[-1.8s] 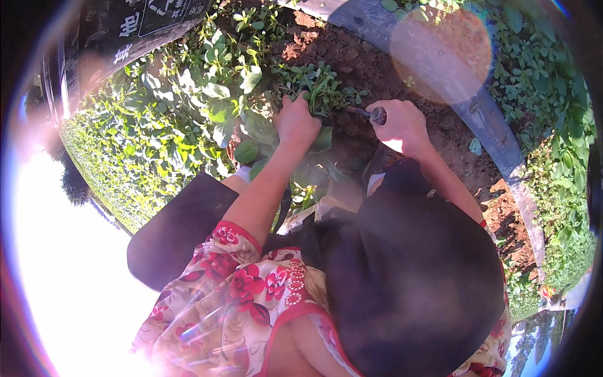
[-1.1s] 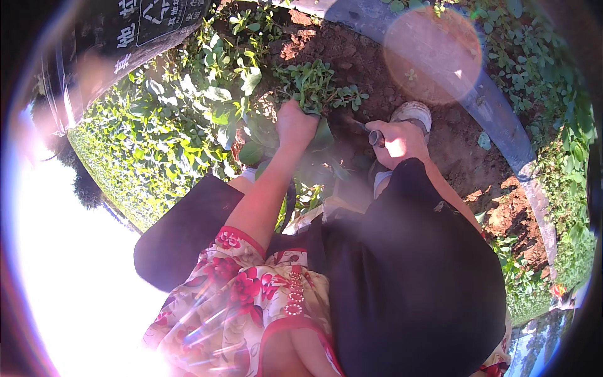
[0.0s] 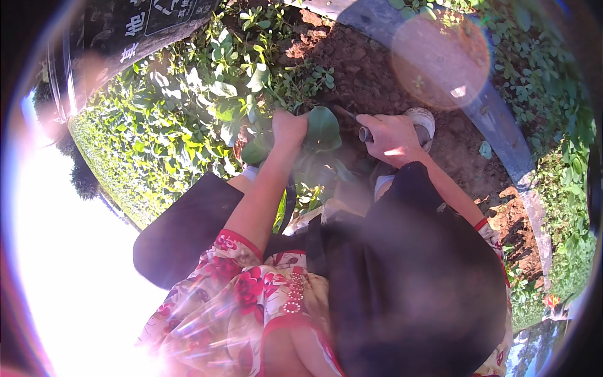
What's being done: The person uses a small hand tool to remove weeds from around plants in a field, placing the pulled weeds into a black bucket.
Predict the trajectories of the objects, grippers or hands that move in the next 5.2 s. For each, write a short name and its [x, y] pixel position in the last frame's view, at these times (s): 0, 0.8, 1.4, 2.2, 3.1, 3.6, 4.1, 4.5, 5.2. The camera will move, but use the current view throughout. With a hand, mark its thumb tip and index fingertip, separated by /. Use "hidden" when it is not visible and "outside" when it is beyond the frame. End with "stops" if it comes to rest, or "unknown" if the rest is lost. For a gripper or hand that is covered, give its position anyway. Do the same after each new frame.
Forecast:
small metal hand weeding tool: [356, 121] [357, 122] [368, 149] [368, 134] [358, 120] [367, 126] [355, 117] [365, 135] [377, 90]
bunch of small-leaved weeds: [298, 90] [295, 92] [293, 95] [295, 99] [280, 124] [294, 104] [300, 101] [290, 101] [237, 72]
left hand: [315, 111]/[295, 108] [310, 116]/[293, 114] [308, 118]/[300, 115] [308, 122]/[299, 114] [272, 113]/[275, 110] [305, 125]/[290, 124] [308, 129]/[296, 122] [307, 129]/[302, 124] [254, 90]/[257, 89]
right hand: [370, 135]/[365, 122] [371, 132]/[361, 119] [389, 168]/[379, 149] [381, 149]/[372, 134] [359, 124]/[348, 115] [380, 130]/[373, 122] [360, 120]/[356, 114] [363, 138]/[360, 126] [399, 115]/[394, 99]

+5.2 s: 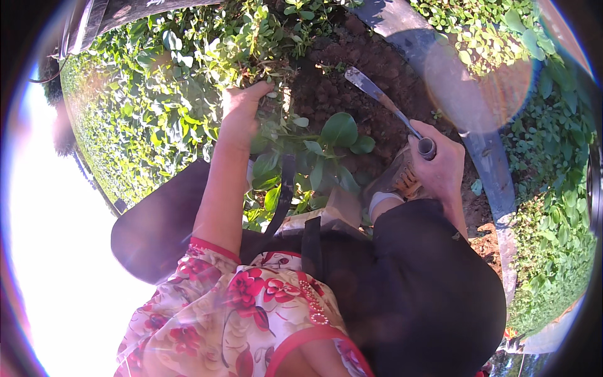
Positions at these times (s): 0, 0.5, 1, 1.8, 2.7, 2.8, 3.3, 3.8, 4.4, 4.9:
small metal hand weeding tool: [396, 111] [378, 100] [372, 89] [330, 76] [359, 62] [354, 66] [363, 88] [351, 53] [352, 94] [322, 34]
bunch of small-leaved weeds: [256, 58] [321, 49] [259, 44] [308, 33] [324, 5] [319, 8] [291, 39] [304, 3] [323, 33] outside
left hand: [271, 81]/[271, 81] [344, 73]/[318, 76] [279, 63]/[272, 62] [315, 55]/[305, 46] [341, 39]/[321, 38] [340, 42]/[316, 40] [308, 65]/[296, 56] [321, 27]/[302, 25] [328, 50]/[310, 45] [274, 11]/[255, 16]
right hand: [411, 139]/[410, 123] [389, 121]/[387, 105] [388, 122]/[387, 105] [337, 85]/[332, 70] [366, 88]/[364, 68] [365, 96]/[362, 73] [376, 122]/[376, 98] [357, 68]/[355, 52] [357, 107]/[355, 88] [329, 51]/[327, 36]

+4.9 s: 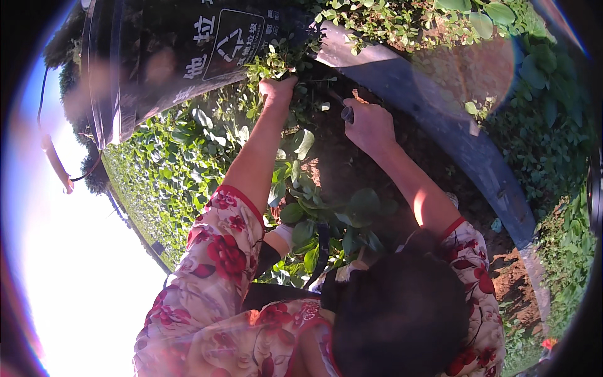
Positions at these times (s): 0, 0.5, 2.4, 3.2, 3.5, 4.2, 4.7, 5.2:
small metal hand weeding tool: [342, 104] [345, 115] [375, 161] [342, 101] [336, 97] [339, 107] [301, 88] [341, 133]
bunch of small-leaved weeds: [278, 64] [306, 65] hidden hidden hidden hidden hidden hidden
left hand: [295, 77]/[278, 82] [326, 92]/[307, 96] [88, 52]/[101, 53] [300, 85]/[296, 67] [300, 79]/[294, 67] [296, 76]/[295, 67] [278, 71]/[278, 65] [297, 123]/[293, 101]
right hand: [351, 120]/[346, 104] [359, 130]/[354, 117] [398, 185]/[397, 173] [350, 110]/[345, 101] [339, 102]/[336, 97] [339, 111]/[341, 107] [314, 95]/[310, 88] [359, 145]/[354, 134]

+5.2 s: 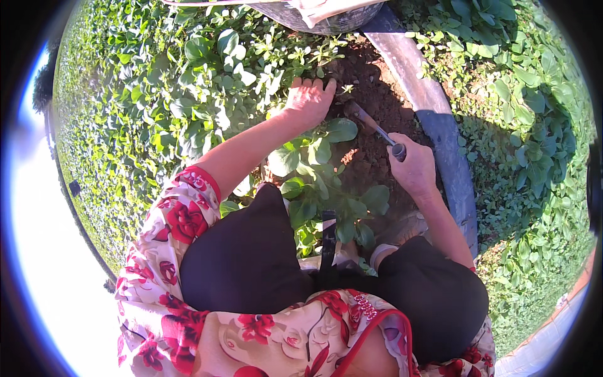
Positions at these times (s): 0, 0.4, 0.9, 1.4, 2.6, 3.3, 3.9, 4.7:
small metal hand weeding tool: [379, 130] [368, 121] [356, 120] [355, 124] [340, 123] [309, 124] [319, 86] [317, 88]
weed clump with soil-covered roots: [294, 62] [294, 62] [294, 62] [294, 62] [266, 67] [259, 67] [272, 60] [267, 80]
left hand: [323, 100]/[331, 78] [314, 104]/[319, 90] [298, 106]/[304, 101] [286, 106]/[293, 90] [282, 102]/[286, 92] [273, 97]/[274, 90] [293, 82]/[307, 55] [276, 67]/[276, 55]
right hand: [393, 148]/[390, 137] [381, 141]/[382, 130] [359, 126]/[356, 116] [370, 133]/[363, 121] [344, 131]/[343, 122] [321, 133]/[317, 121] [323, 93]/[324, 86] [326, 113]/[327, 94]

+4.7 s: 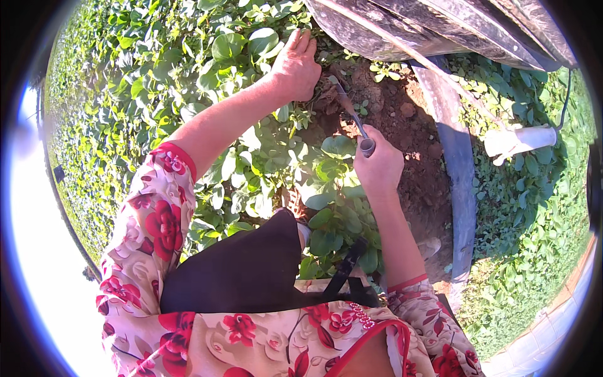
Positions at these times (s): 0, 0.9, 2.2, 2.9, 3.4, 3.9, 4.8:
small metal hand weeding tool: [354, 117] [336, 74] [372, 106] [356, 123] [349, 135] [338, 133] [335, 140]
weed clump with soil-covered roots: [294, 94] [292, 96] [291, 108] [274, 101] [257, 79] [273, 112] [236, 92]
left hand: [305, 80]/[304, 66] [298, 85]/[307, 72] [292, 102]/[303, 93] [283, 91]/[284, 81] [255, 71]/[259, 49] [277, 98]/[273, 87] [238, 89]/[249, 81]
right hand: [360, 145]/[364, 125] [338, 74]/[335, 68] [388, 134]/[390, 120] [366, 140]/[366, 129] [365, 157]/[362, 144] [343, 141]/[339, 132] [353, 164]/[351, 153]

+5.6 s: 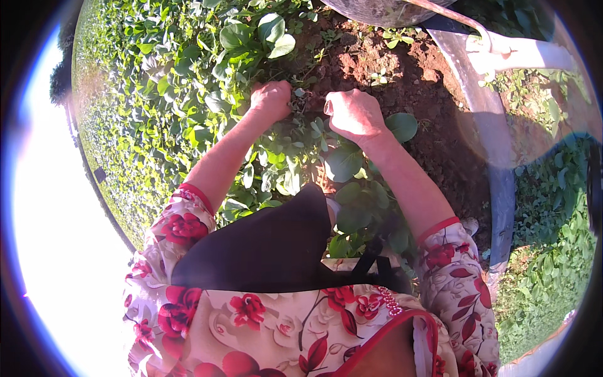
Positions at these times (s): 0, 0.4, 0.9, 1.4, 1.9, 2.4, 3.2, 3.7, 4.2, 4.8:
small metal hand weeding tool: [327, 107] [342, 98] [326, 91] [329, 97] [328, 108] [305, 87] [344, 116] [324, 105] [333, 112] [301, 101]
weed clump with soil-covered roots: [287, 118] [250, 94] [283, 122] [282, 127] [284, 124] [284, 118] [296, 127] [292, 131] [297, 132] [291, 131]
left hand: [286, 108]/[284, 96] [244, 96]/[251, 70] [274, 96]/[274, 81] [274, 108]/[271, 102] [268, 95]/[266, 88] [266, 94]/[265, 88] [283, 127]/[280, 120] [273, 121]/[272, 116] [278, 132]/[279, 127] [271, 116]/[270, 110]
right hand: [336, 113]/[332, 109] [357, 112]/[352, 109] [341, 98]/[333, 94] [342, 107]/[336, 103] [333, 111]/[326, 104] [313, 93]/[305, 85] [347, 117]/[340, 107] [331, 108]/[322, 100] [337, 114]/[328, 106] [306, 103]/[303, 99]

